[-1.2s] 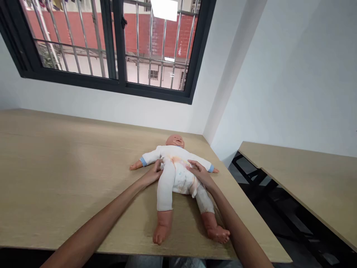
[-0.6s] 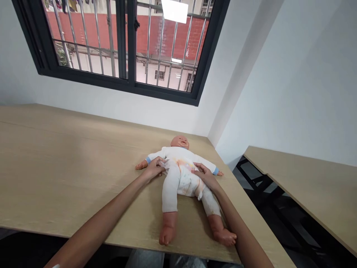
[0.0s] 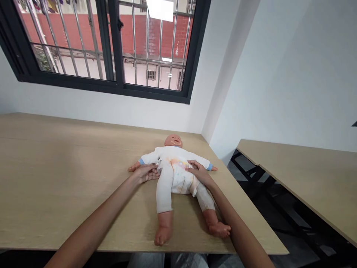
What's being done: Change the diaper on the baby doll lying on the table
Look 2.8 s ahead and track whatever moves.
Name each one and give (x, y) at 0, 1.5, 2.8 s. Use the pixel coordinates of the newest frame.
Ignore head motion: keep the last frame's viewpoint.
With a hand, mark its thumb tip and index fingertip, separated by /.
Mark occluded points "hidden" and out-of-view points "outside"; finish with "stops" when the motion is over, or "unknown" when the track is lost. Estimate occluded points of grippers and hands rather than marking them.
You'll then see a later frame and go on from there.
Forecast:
white patterned diaper: (181, 177) (173, 183) (175, 181)
left hand: (159, 168)/(157, 168) (172, 165)/(168, 168) (170, 167)/(172, 167)
right hand: (186, 170)/(186, 162) (164, 174)/(171, 156) (187, 158)/(190, 156)

